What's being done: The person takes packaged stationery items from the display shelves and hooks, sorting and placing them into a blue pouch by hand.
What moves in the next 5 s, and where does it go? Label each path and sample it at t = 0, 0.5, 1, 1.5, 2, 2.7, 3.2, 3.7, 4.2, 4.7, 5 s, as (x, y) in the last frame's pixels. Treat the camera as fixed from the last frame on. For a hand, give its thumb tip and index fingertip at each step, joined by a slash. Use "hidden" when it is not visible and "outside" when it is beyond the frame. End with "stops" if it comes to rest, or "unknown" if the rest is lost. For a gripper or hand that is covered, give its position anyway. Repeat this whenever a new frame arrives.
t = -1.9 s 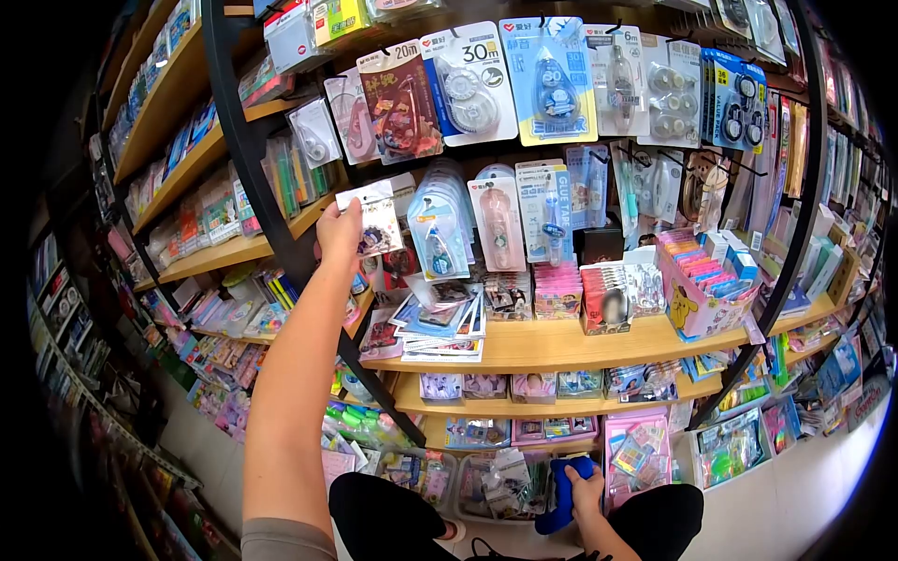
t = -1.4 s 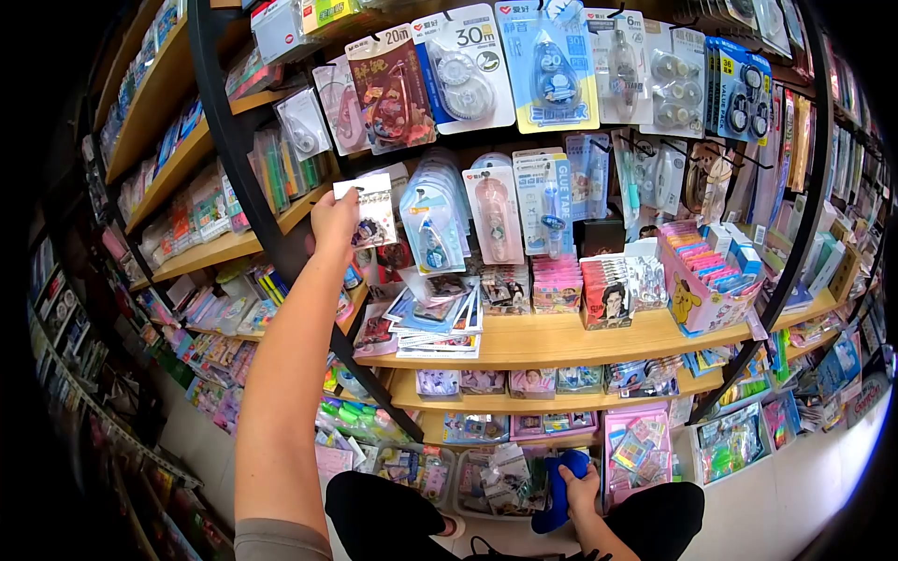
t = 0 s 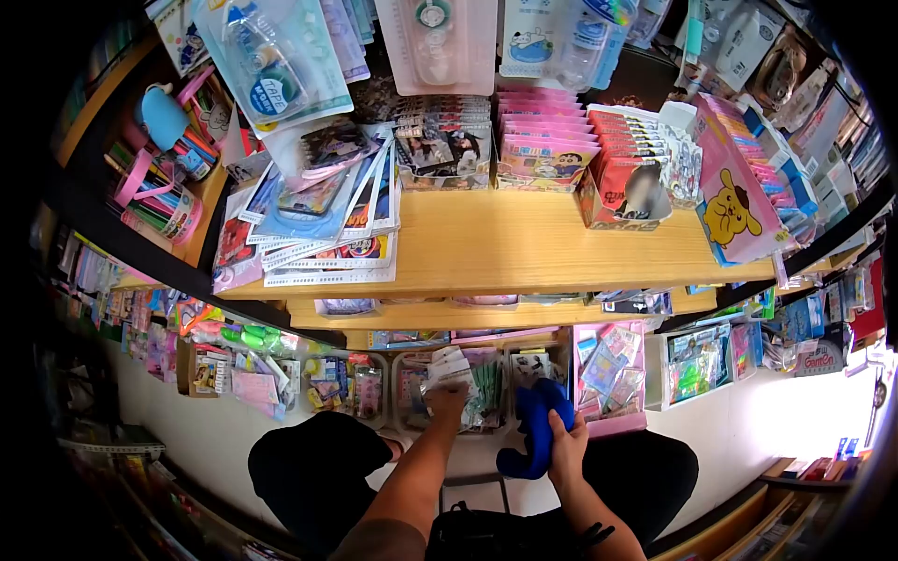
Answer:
blue cloth: (536, 426) (533, 422) (535, 427) (521, 415) (524, 467) (516, 449) (480, 485) (523, 467) (505, 486) (520, 463) (515, 467)
white-carded packet with gray design: hidden hidden (448, 383) (469, 412) (495, 470) (496, 478) (494, 477) (492, 475) (486, 467) (274, 356) hidden
left hand: (463, 388)/(451, 390) (470, 386)/(444, 386) (475, 383)/(456, 380) (471, 399)/(480, 382) (477, 440)/(514, 440) (497, 473)/(500, 458) (477, 434)/(487, 421) (483, 458)/(507, 448) (483, 451)/(502, 448) (239, 336)/(250, 318) unknown
right hand: (554, 411)/(558, 413) (547, 414)/(551, 416) (548, 418)/(551, 419) (521, 414)/(542, 397) (550, 421)/(566, 407) (545, 401)/(552, 398) (482, 479)/(495, 444) (549, 414)/(560, 402) (517, 441)/(533, 420) (539, 435)/(557, 416) (536, 435)/(554, 417)

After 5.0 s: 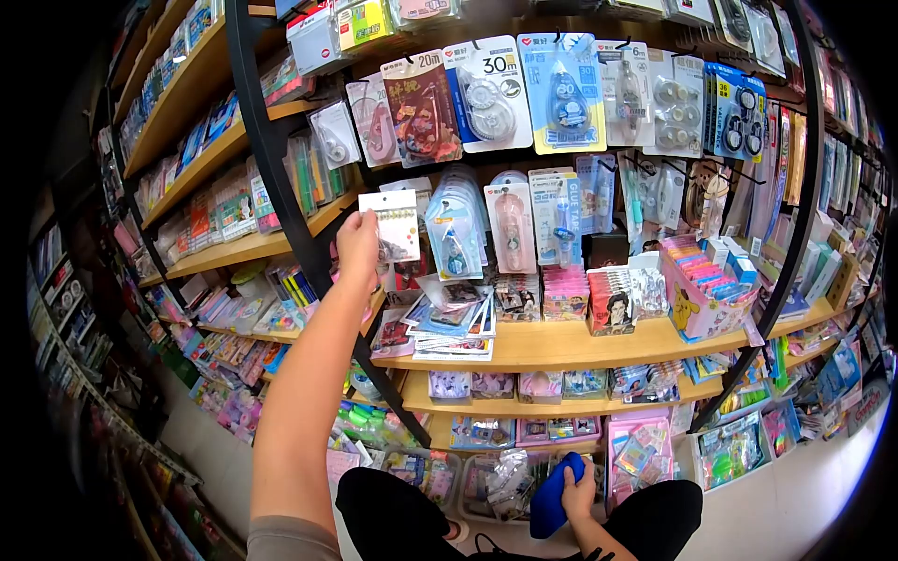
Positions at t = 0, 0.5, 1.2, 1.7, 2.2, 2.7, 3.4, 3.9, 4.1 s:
blue cloth: (553, 496) (554, 497) (561, 493) (562, 484) (562, 485) (548, 475) (560, 509) (538, 486) (559, 471)
white-carded packet with gray design: (391, 227) (392, 224) (407, 201) stops
white-carded packet with blue design: hidden hidden hidden hidden (506, 469) (516, 477) (540, 495) hidden hidden
left hand: (370, 210)/(381, 216) (377, 201)/(384, 211) (402, 203)/(371, 211) (504, 489)/(499, 491) (505, 473)/(505, 475) (544, 452)/(562, 460) (542, 482)/(549, 483) (532, 460)/(547, 463) (538, 462)/(558, 467)
right hand: (569, 470)/(581, 459) (569, 471)/(581, 460) (577, 469)/(589, 460) (575, 464)/(585, 457) (575, 465)/(584, 460) (547, 471)/(564, 455) (575, 462)/(585, 457) (535, 482)/(551, 463) (547, 471)/(563, 455)

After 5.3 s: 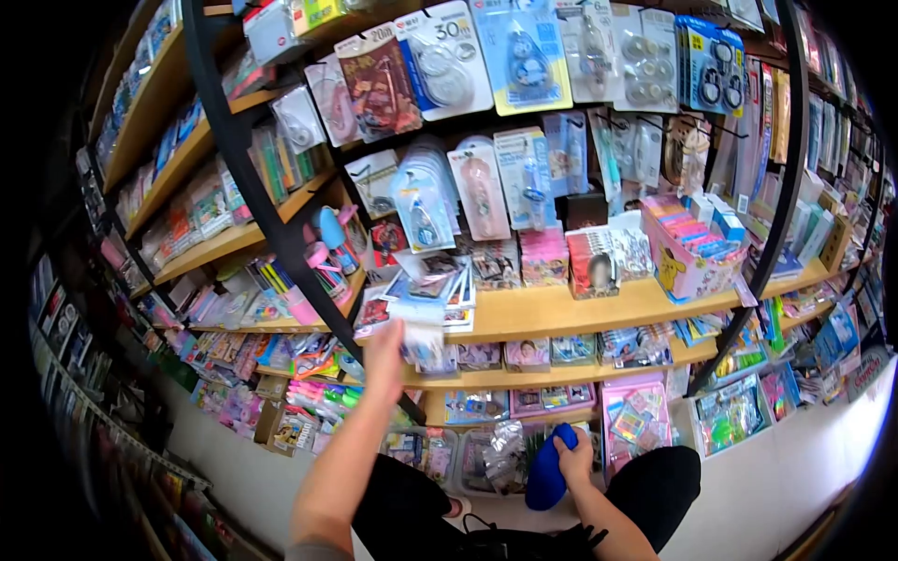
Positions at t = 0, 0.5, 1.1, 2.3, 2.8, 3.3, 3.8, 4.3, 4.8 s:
blue cloth: (549, 470) (550, 469) (547, 470) (557, 457) (554, 458) (539, 459) (545, 447) (553, 471) (544, 460)
white-carded packet with blue design: (421, 346) (355, 201) (360, 200) (376, 181) stops
white-carded packet with dark pink design: hidden hidden hidden hidden (508, 446) (515, 448) (522, 451) (531, 453) hidden
left hand: (396, 324)/(405, 323) (335, 186)/(342, 193) (341, 187)/(346, 195) (504, 463)/(498, 468) (498, 441)/(500, 438) (539, 437)/(550, 441) (526, 435)/(538, 431) (529, 440)/(527, 433) (530, 427)/(554, 434)
right hand: (558, 439)/(569, 431) (558, 440)/(568, 431) (556, 441)/(565, 436) (572, 432)/(578, 427) (561, 437)/(573, 434) (543, 442)/(556, 427) (533, 458)/(546, 440) (563, 431)/(561, 429) (550, 435)/(568, 420)

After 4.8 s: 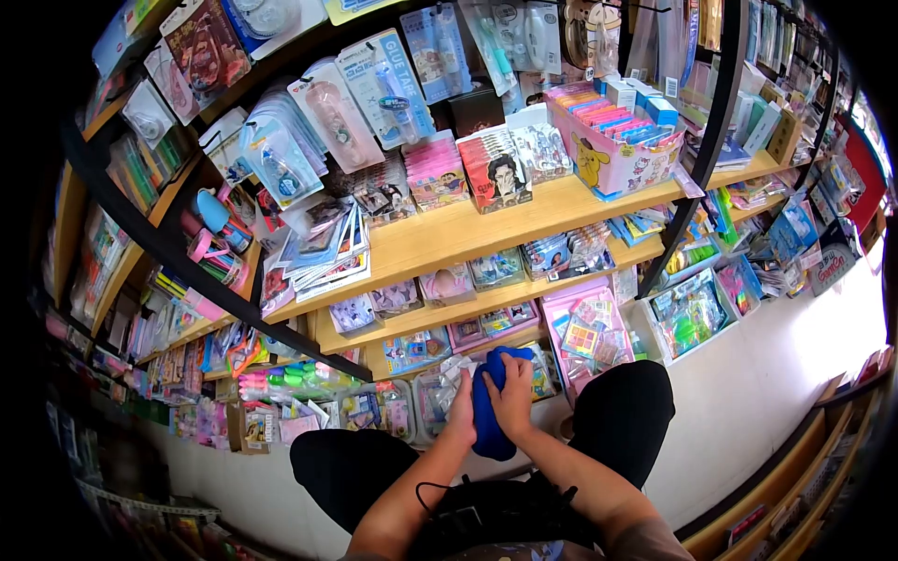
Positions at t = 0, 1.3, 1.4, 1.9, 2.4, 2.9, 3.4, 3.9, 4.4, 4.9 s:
blue cloth: (488, 404) (515, 407) (517, 407) (519, 408) (518, 409) (524, 407) (520, 399) (521, 404) (522, 398) (519, 405)
white-carded packet with dark pink design: hidden (208, 203) (205, 182) (207, 176) (209, 174) (230, 150) stops
left hand: (464, 370)/(493, 371) (195, 184)/(201, 193) (192, 161)/(194, 178) (195, 159)/(197, 174) (191, 156)/(197, 174) (217, 140)/(215, 160) (291, 254)/(283, 253) (471, 385)/(468, 385) (467, 379)/(457, 374) (448, 380)/(446, 377)
right hand: (488, 375)/(504, 354) (524, 354)/(533, 349) (525, 354)/(534, 349) (526, 354)/(535, 349) (525, 355)/(535, 350) (531, 357)/(539, 352) (528, 355)/(536, 350) (528, 364)/(533, 361) (528, 365)/(532, 365) (520, 364)/(527, 359)

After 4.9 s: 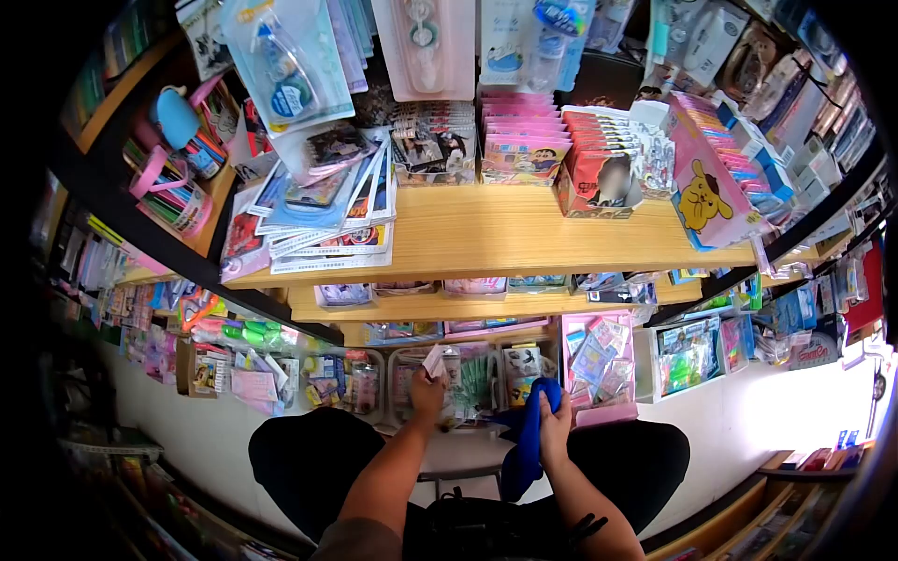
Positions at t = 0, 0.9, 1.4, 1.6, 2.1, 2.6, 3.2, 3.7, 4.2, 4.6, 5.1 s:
blue cloth: (528, 439) (536, 449) (531, 442) (515, 458) (517, 453) (534, 433) (526, 424) (533, 420) (533, 427) (527, 425) (537, 422)
white-carded packet with brown design: (436, 369) (493, 436) (507, 437) (494, 427) (491, 452) (471, 443) (161, 125) (163, 58) (181, 60) (189, 53) (208, 28)
left hand: (439, 377)/(437, 372) (478, 427)/(497, 409) (500, 437)/(506, 426) (491, 421)/(487, 406) (490, 415)/(526, 422) (476, 427)/(499, 432) (118, 94)/(128, 118) (126, 36)/(134, 55) (146, 34)/(153, 53) (158, 33)/(162, 50) (202, 30)/(158, 58)
right hand: (540, 394)/(546, 388) (575, 393)/(582, 386) (557, 390)/(563, 383) (535, 408)/(524, 397) (524, 407)/(546, 390) (570, 390)/(589, 379) (559, 387)/(568, 376) (563, 388)/(573, 376) (563, 392)/(570, 381) (559, 391)/(567, 380) (568, 390)/(574, 382)

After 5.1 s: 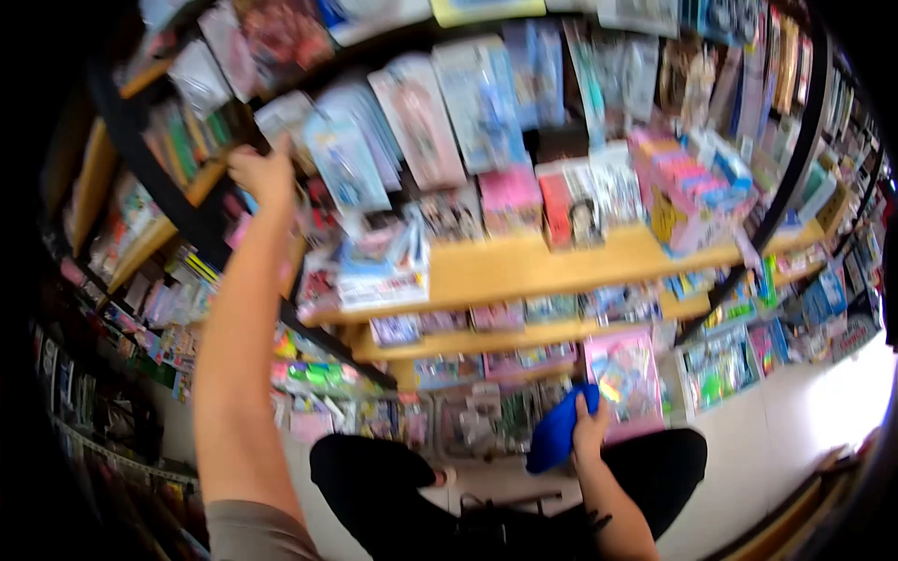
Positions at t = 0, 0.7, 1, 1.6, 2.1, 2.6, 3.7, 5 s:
blue cloth: (558, 429) (554, 429) (549, 429) (523, 441) (528, 456) (545, 450) (545, 445) (542, 433)
white-carded packet with yellow design: hidden hidden (480, 432) (505, 405) (524, 432) (522, 452) (538, 465) (266, 161)
left hand: (281, 136)/(249, 151) (482, 452)/(481, 447) (485, 451)/(483, 448) (510, 415)/(503, 396) (525, 437)/(535, 429) (526, 440)/(537, 442) (538, 442)/(552, 451) (240, 145)/(245, 155)
right hand: (583, 398)/(588, 392) (577, 397)/(583, 390) (569, 398)/(573, 394) (528, 413)/(535, 404) (533, 420)/(546, 403) (550, 401)/(559, 393) (545, 409)/(563, 397) (563, 399)/(571, 389)

